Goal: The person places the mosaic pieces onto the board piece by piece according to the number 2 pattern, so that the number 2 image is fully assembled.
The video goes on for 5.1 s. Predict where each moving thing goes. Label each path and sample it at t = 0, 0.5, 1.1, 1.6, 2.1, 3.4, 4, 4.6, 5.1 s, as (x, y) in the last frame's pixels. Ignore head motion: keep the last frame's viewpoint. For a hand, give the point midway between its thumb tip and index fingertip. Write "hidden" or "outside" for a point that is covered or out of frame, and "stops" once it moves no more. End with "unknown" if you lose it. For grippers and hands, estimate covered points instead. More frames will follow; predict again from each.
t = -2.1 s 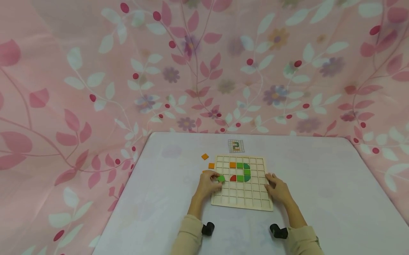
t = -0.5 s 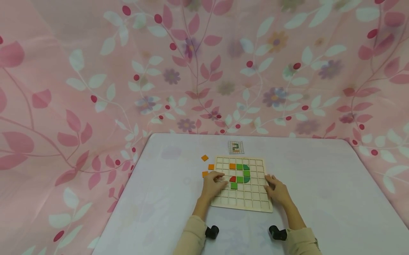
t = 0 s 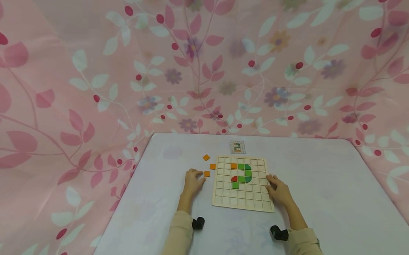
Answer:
orange square tile: (206, 174) (208, 173) (208, 176) (221, 181) (235, 191) stops
left hand: (203, 177) (206, 175) (205, 178) (219, 184) (232, 193) stops

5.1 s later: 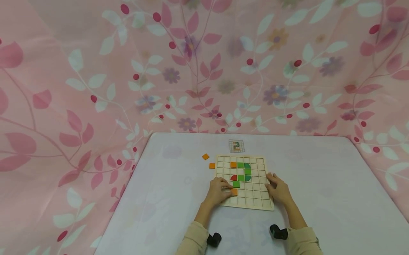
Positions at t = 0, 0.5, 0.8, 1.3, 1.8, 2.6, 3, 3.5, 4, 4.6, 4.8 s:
left hand: (233, 192) (238, 191) (237, 189) (236, 186) (234, 183) (237, 184) (235, 184) (232, 183) (210, 170) stops

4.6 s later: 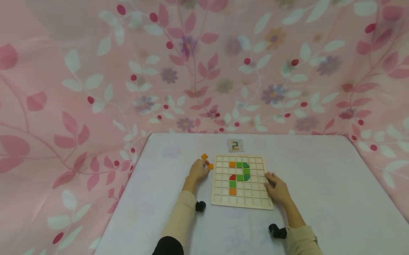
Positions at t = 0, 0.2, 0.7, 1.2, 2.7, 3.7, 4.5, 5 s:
orange square tile: (210, 166) (209, 168) (229, 181) (239, 191) hidden (241, 193) stops
left hand: (207, 168) (207, 171) (227, 184) (237, 193) (237, 192) (238, 193) (238, 193) (208, 164)

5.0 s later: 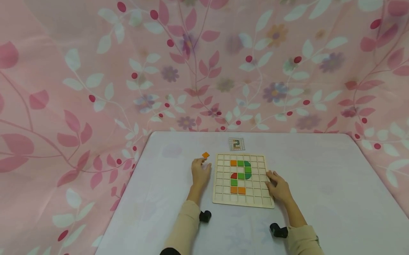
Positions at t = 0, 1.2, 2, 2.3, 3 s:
orange square tile: (206, 154) (215, 163) (249, 189) (249, 190) hidden
left hand: (209, 163) (213, 166) (245, 191) (246, 192) unknown

